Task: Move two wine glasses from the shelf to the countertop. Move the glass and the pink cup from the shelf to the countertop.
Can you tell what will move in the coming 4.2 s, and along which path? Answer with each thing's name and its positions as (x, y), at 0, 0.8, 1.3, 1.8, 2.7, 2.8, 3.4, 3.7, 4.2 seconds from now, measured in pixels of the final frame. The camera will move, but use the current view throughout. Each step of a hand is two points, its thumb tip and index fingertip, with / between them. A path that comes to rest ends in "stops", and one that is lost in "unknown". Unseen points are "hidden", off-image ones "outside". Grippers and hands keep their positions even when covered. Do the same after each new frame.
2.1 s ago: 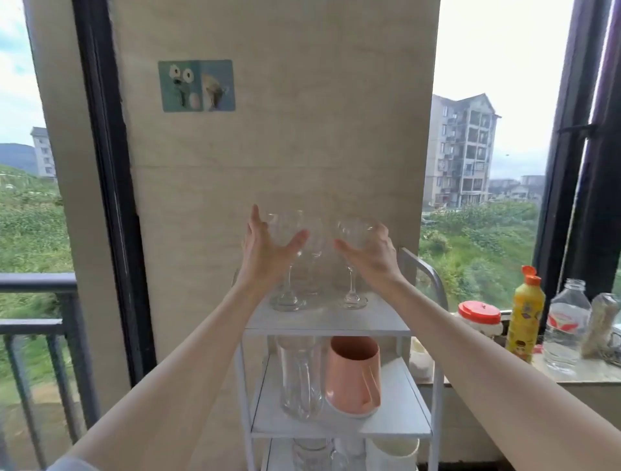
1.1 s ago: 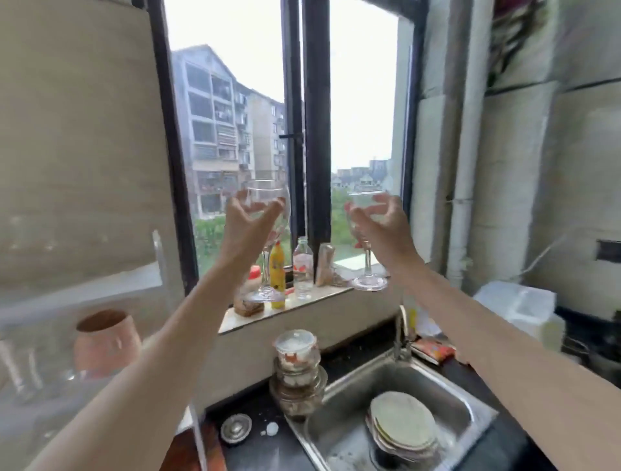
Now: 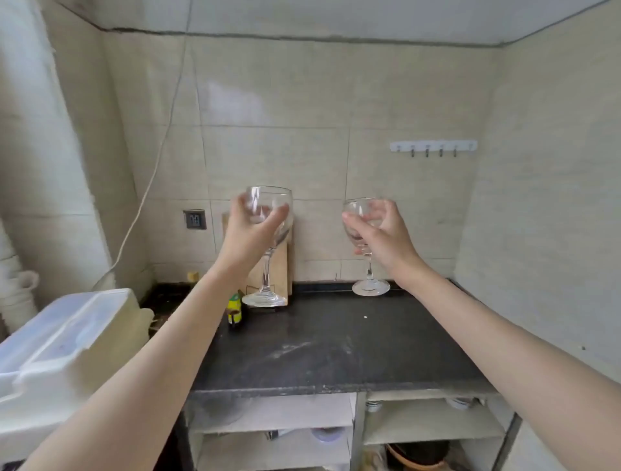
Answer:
large wine glass: (268, 238) (362, 244) (353, 272) (347, 283) stops
small wine glass: (366, 240) (406, 237) (382, 266) (367, 279) (364, 284) stops
left hand: (287, 204)/(257, 192) (376, 226)/(358, 219) (362, 260)/(348, 253) (356, 273)/(344, 264) (355, 275)/(340, 267) (352, 277)/(338, 270) (349, 243)/(342, 231) (335, 272)/(323, 257) (241, 460)/(192, 438)
right hand: (343, 210)/(367, 198) (397, 223)/(406, 219) (376, 256)/(382, 251) (362, 274)/(366, 267) (358, 278)/(365, 272) (360, 277)/(369, 271) (363, 241)/(364, 228) (353, 265)/(345, 248) (272, 406)/(233, 360)

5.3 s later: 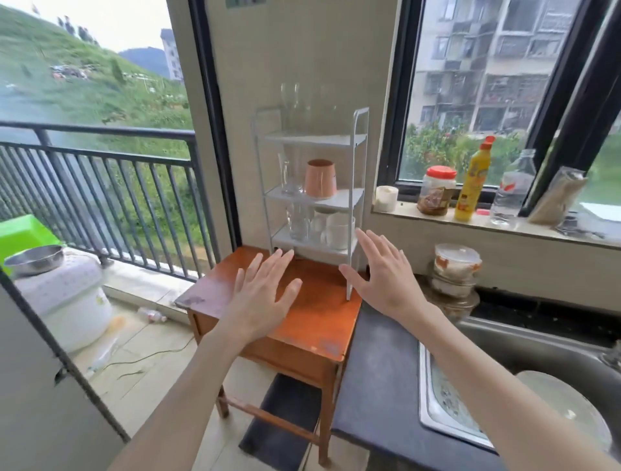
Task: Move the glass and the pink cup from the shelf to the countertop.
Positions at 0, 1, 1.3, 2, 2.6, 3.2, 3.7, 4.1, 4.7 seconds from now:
tall clear glass mug: (292, 173) (292, 173) (291, 169) (304, 203) outside hidden hidden hidden hidden
pink cup: (320, 179) (320, 179) (317, 177) (342, 226) outside hidden hidden hidden hidden
left hand: (295, 279)/(291, 248) (288, 171)/(289, 167) (288, 167)/(291, 170) (290, 190)/(286, 207) outside unknown
right hand: (341, 264)/(357, 225) (319, 179)/(320, 187) (322, 176)/(316, 182) (357, 228)/(346, 237) outside unknown

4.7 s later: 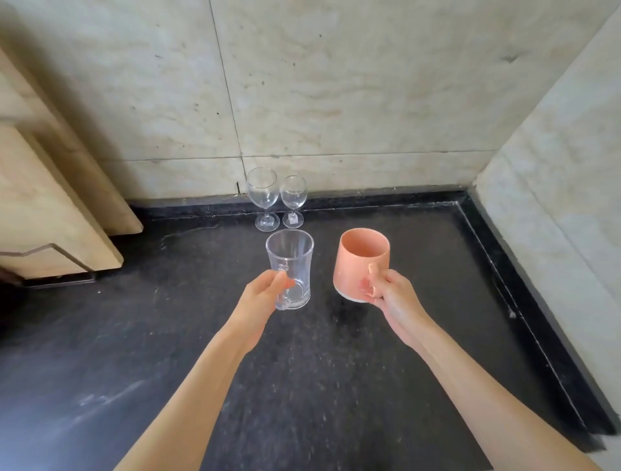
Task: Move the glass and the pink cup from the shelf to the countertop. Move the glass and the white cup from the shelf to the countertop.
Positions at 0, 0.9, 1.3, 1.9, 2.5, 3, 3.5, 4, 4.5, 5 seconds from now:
tall clear glass mug: (290, 268) (323, 204) stops
pink cup: (362, 264) (362, 206) (360, 209) stops
left hand: (286, 272)/(295, 288) (326, 212)/(335, 215) (327, 211)/(336, 214) (305, 241)/(295, 219) outside unknown
right hand: (371, 264)/(362, 278) (368, 213)/(367, 224) (366, 218)/(361, 225) (344, 227)/(348, 204) outside/(41, 432) unknown

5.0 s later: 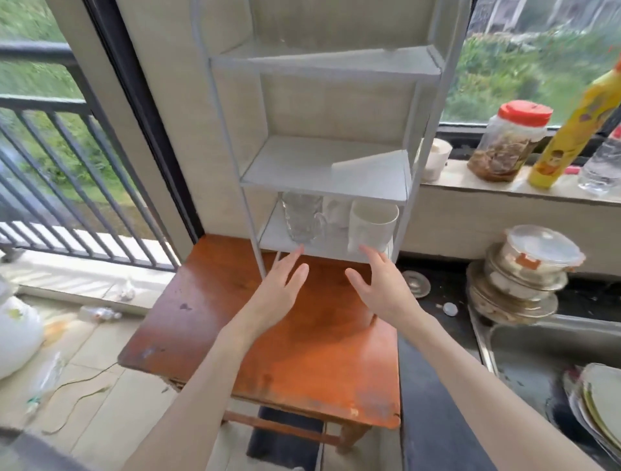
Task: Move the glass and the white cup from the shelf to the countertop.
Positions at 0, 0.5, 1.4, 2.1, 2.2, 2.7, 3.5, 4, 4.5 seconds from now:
grid-patterned glass mug: (303, 218) (299, 216) (303, 259) hidden hidden hidden hidden hidden hidden
white mug with purple print: (373, 226) (368, 225) (378, 282) hidden hidden hidden hidden hidden hidden
left hand: (307, 265)/(303, 242) (316, 219)/(325, 222) (294, 269)/(295, 289) outside unknown
right hand: (347, 267)/(359, 241) (363, 232)/(353, 234) (393, 297)/(385, 320) unknown

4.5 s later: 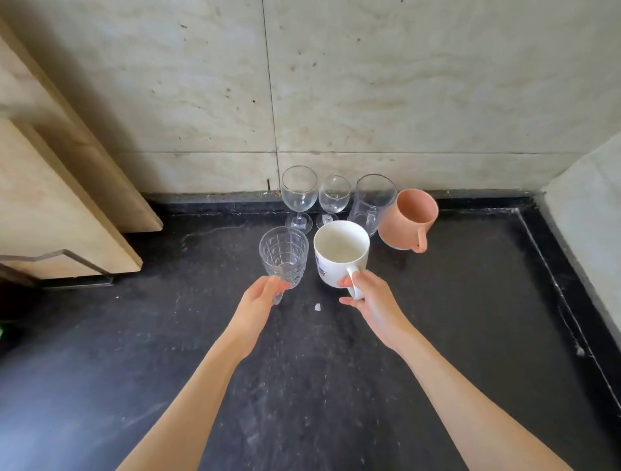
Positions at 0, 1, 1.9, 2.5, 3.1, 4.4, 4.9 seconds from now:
grid-patterned glass mug: (284, 256) (286, 240) (288, 231) stops
left hand: (282, 281)/(281, 298) (279, 261)/(286, 265) unknown
right hand: (349, 274)/(341, 286) (338, 266)/(328, 277) outside unknown

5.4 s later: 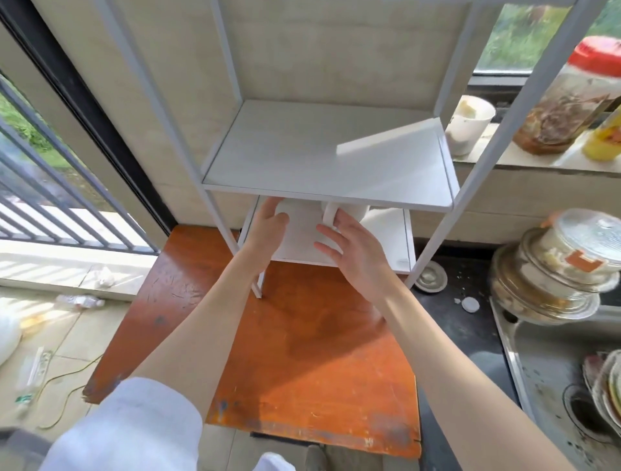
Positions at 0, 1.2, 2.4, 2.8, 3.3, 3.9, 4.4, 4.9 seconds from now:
ribbed glass mug: (296, 207) (275, 329) hidden hidden hidden hidden hidden hidden
white mug with orange print: (344, 213) (357, 320) hidden hidden hidden hidden hidden hidden
left hand: (284, 218)/(287, 189) (243, 322)/(265, 337) unknown
right hand: (336, 224)/(328, 207) (380, 350)/(364, 382) unknown

